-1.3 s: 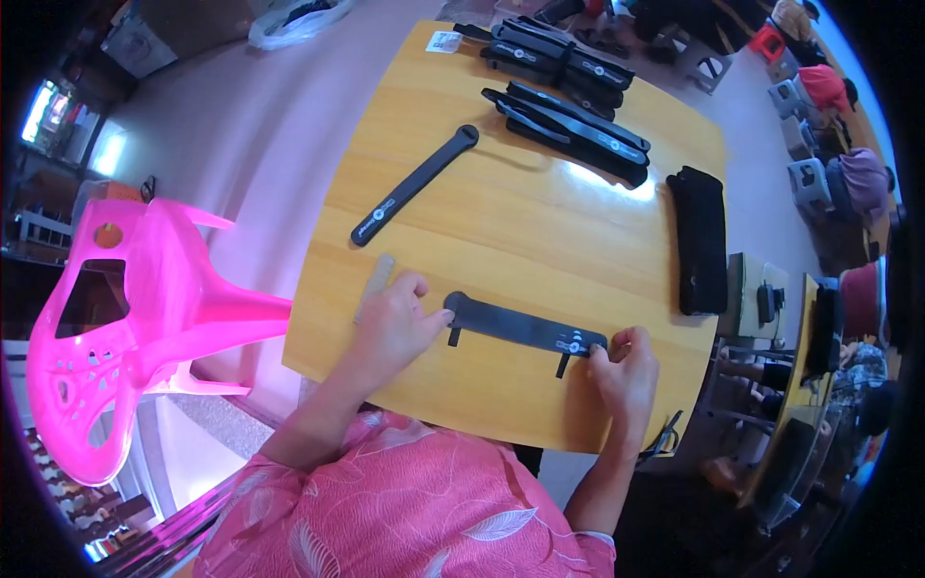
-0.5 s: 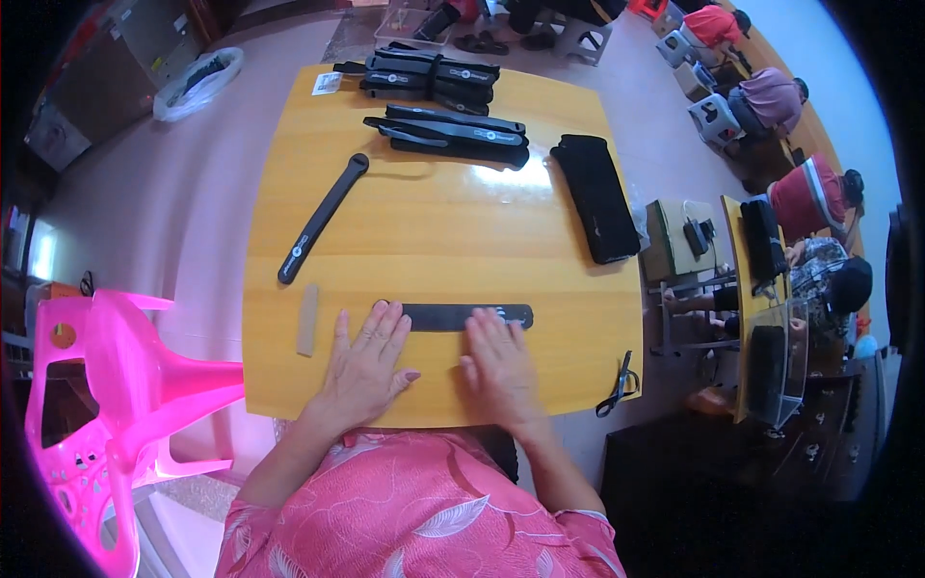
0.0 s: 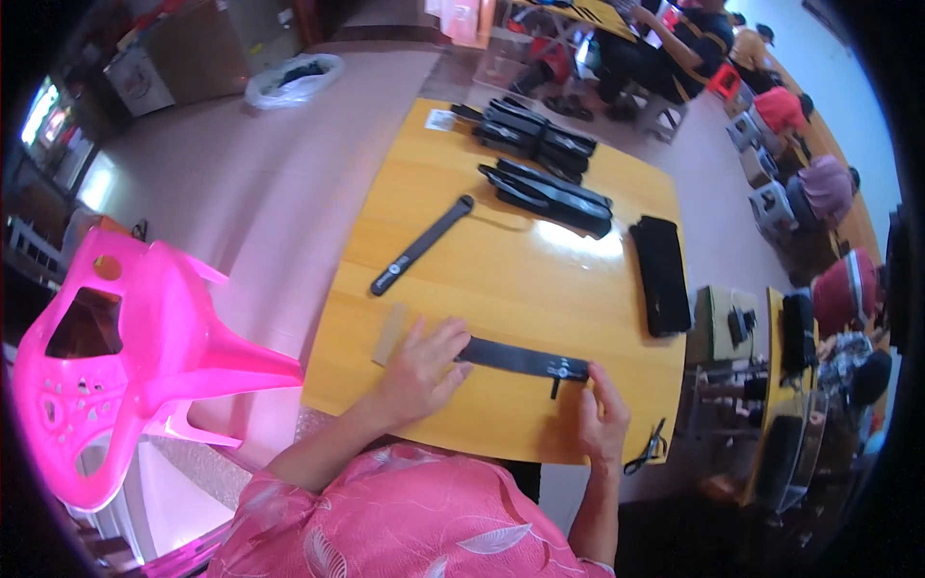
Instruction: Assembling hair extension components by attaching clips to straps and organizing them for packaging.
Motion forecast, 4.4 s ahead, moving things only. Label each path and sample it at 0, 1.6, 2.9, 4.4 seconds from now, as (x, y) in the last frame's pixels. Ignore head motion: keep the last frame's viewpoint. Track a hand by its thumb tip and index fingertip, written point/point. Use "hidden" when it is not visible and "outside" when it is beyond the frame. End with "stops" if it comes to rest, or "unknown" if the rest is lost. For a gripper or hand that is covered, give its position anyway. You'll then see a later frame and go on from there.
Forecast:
black strap with white logo and end loop: (422, 244) (495, 363) (428, 417) (458, 397)
left hand: (463, 378)/(466, 339) (421, 411)/(424, 380) (444, 412)/(445, 370) (457, 408)/(460, 388)
right hand: (591, 395)/(592, 371) (481, 382)/(471, 359) (453, 398)/(457, 383) (472, 406)/(475, 418)

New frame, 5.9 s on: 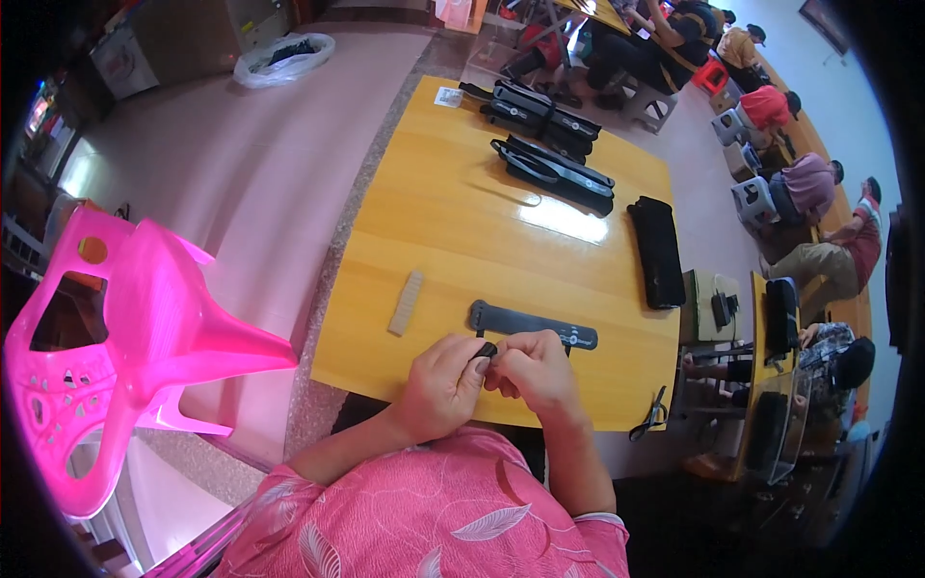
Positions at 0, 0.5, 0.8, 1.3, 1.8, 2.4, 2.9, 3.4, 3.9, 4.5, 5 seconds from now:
black strap with white logo and end loop: (484, 353) (470, 375) (477, 354) (453, 393) (442, 407) (441, 413) (449, 402) (449, 388) (445, 410) (461, 419) (456, 426)
left hand: (482, 358)/(484, 346) (470, 343)/(478, 348) (473, 358)/(474, 351) (460, 340)/(462, 346) (451, 373)/(464, 356) (449, 374)/(457, 358) (448, 357)/(453, 342) (450, 386)/(461, 353) (453, 394)/(460, 375) (455, 389)/(453, 391) (449, 397)/(457, 395)
right hand: (501, 355)/(494, 374) (489, 363)/(494, 378) (493, 362)/(488, 381) (475, 371)/(487, 384) (469, 376)/(468, 384) (465, 370)/(462, 378) (466, 364)/(473, 379) (476, 388)/(469, 395) (472, 391)/(468, 400) (477, 396)/(478, 404) (459, 405)/(472, 420)

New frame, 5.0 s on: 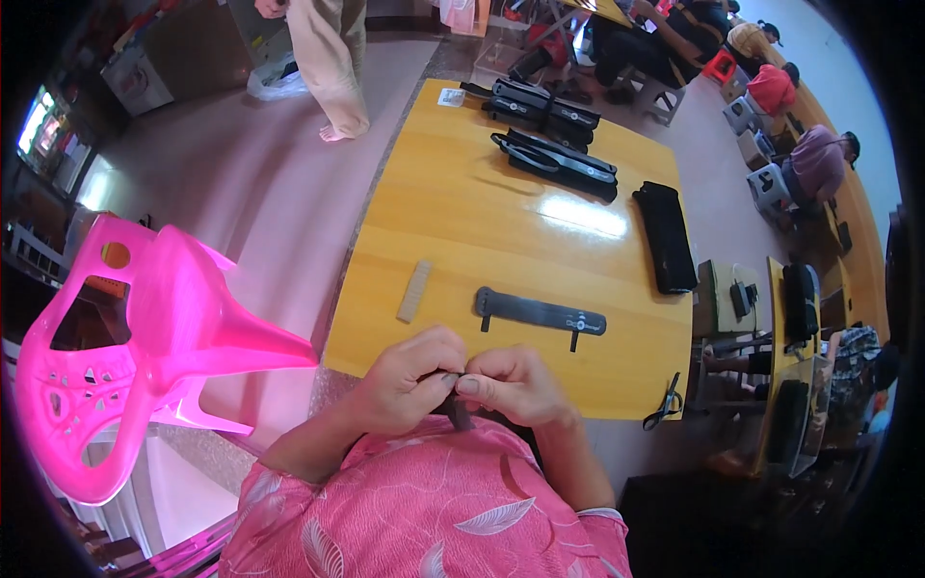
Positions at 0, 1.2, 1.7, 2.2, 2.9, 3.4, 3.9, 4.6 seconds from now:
black strap with white logo and end loop: (455, 405) (309, 293) (404, 356) (459, 379) (479, 366) (456, 386) (481, 355) (342, 356)
black strap with end loop: hidden (608, 346) (561, 208) (550, 196) (559, 201) stops
black strap with end loop: hidden hidden hidden hidden hidden hidden (563, 354) (670, 285)
left hand: (449, 376)/(455, 373) (194, 272)/(202, 285) (298, 322)/(302, 320) (398, 354)/(395, 349) (424, 338)/(423, 338) (453, 363)/(459, 372) (401, 337)/(398, 328) (223, 324)/(236, 324)
right hand: (458, 383)/(473, 400) (717, 379)/(717, 357) (619, 215)/(616, 240) (602, 219)/(608, 228) (584, 233)/(591, 243) (452, 383)/(492, 385) (603, 360)/(611, 370) (732, 301)/(727, 303)

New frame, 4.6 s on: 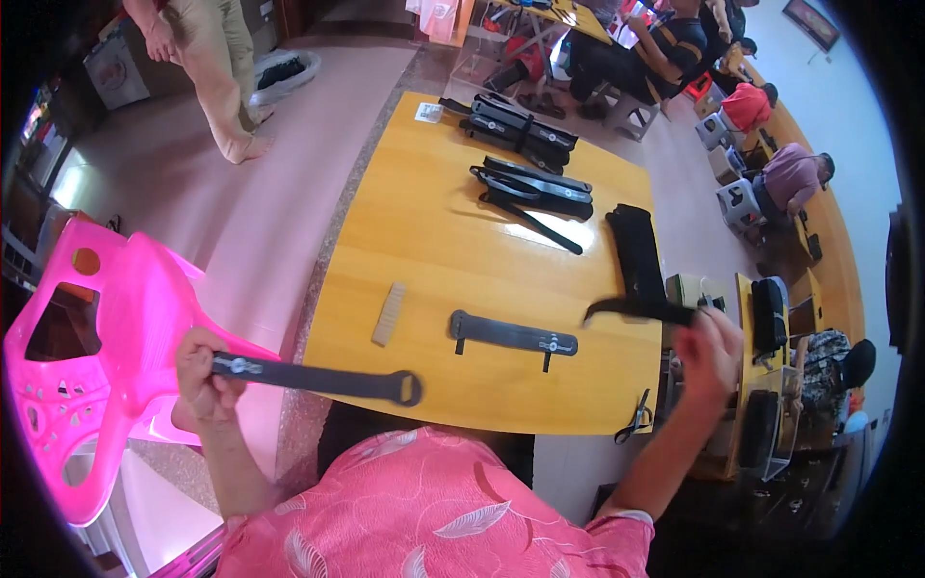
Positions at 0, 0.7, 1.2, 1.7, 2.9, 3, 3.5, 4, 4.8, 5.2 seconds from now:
black strap with white logo and end loop: (318, 380) (430, 398) (451, 397) (438, 391) (466, 416) (465, 419) (469, 422) (470, 423) (477, 420) (478, 423)
black strap with end loop: (640, 308) (517, 248) stops
left hand: (199, 349)/(212, 348) (357, 373)/(368, 371) (403, 367)/(412, 371) (421, 387)/(421, 363) (454, 408)/(455, 374) (455, 410)/(457, 379) (455, 411)/(459, 388) (456, 406)/(460, 391) (465, 411)/(471, 386) (462, 409)/(471, 387)
right hand: (701, 321)/(697, 323) (572, 268)/(574, 285) (550, 288)/(561, 310) (438, 405)/(437, 379) (460, 390)/(465, 386) (461, 394)/(465, 391) (463, 392)/(466, 392) (466, 393)/(466, 389) (483, 401)/(481, 415) (469, 401)/(476, 412)

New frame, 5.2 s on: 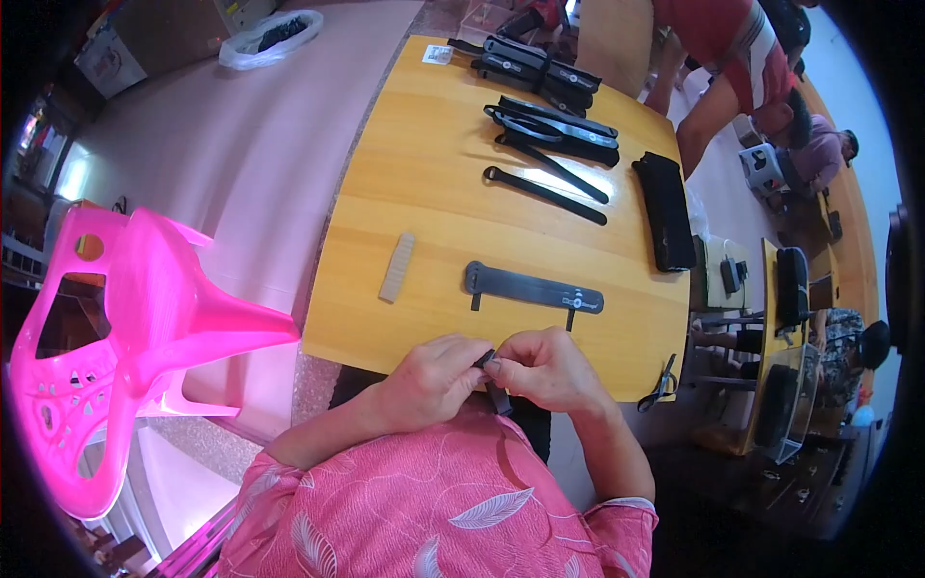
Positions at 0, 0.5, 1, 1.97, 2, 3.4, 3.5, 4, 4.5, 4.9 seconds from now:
black strap with white logo and end loop: (497, 392) (495, 391) (491, 389) (467, 388) (467, 387) (443, 372) (447, 374) (326, 311) (437, 375) (440, 360)
black strap with end loop: hidden hidden hidden hidden hidden hidden hidden (742, 307) (524, 207) (523, 207)
left hand: (480, 375)/(490, 351) (478, 378)/(488, 351) (476, 383)/(484, 370) (459, 384)/(472, 387) (458, 386)/(473, 388) (474, 393)/(469, 377) (471, 393)/(470, 377) (260, 326)/(263, 304) (386, 374)/(394, 354) (406, 364)/(409, 339)
right hand: (488, 367)/(496, 379) (488, 366)/(496, 378) (491, 373)/(499, 375) (478, 394)/(482, 398) (480, 392)/(484, 397) (464, 376)/(483, 374) (483, 359)/(494, 362) (767, 312)/(758, 315) (595, 222)/(589, 236) (594, 241)/(601, 264)

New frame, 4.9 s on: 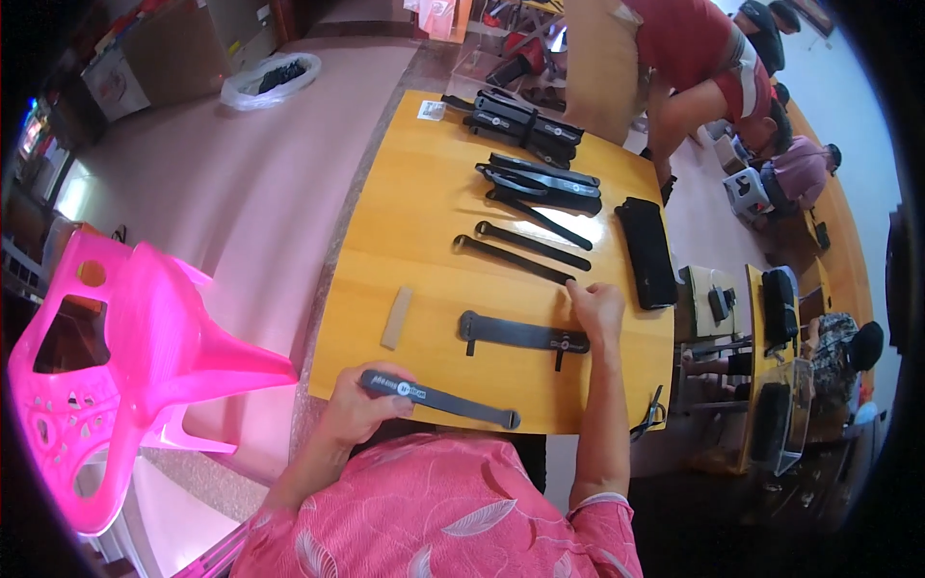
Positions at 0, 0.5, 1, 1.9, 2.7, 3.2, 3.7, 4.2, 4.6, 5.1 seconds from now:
black strap with white logo and end loop: (441, 400) (474, 405) (472, 418) (479, 420) (474, 401) (484, 429) (483, 426) (475, 409) (482, 416) (477, 426)
left hand: (410, 405)/(412, 382) (464, 392)/(466, 377) (473, 411)/(471, 396) (474, 415)/(468, 402) (466, 400)/(467, 412) (462, 412)/(452, 416) (461, 401)/(452, 409) (466, 409)/(451, 414) (444, 399)/(438, 406) (459, 419)/(450, 422)
right hand: (581, 287)/(587, 307) (463, 377)/(467, 366) (472, 393)/(471, 384) (490, 396)/(498, 395) (478, 404)/(485, 406) (474, 400)/(487, 420) (479, 407)/(482, 413) (489, 412)/(492, 411) (515, 391)/(513, 389) (483, 428)/(493, 421)

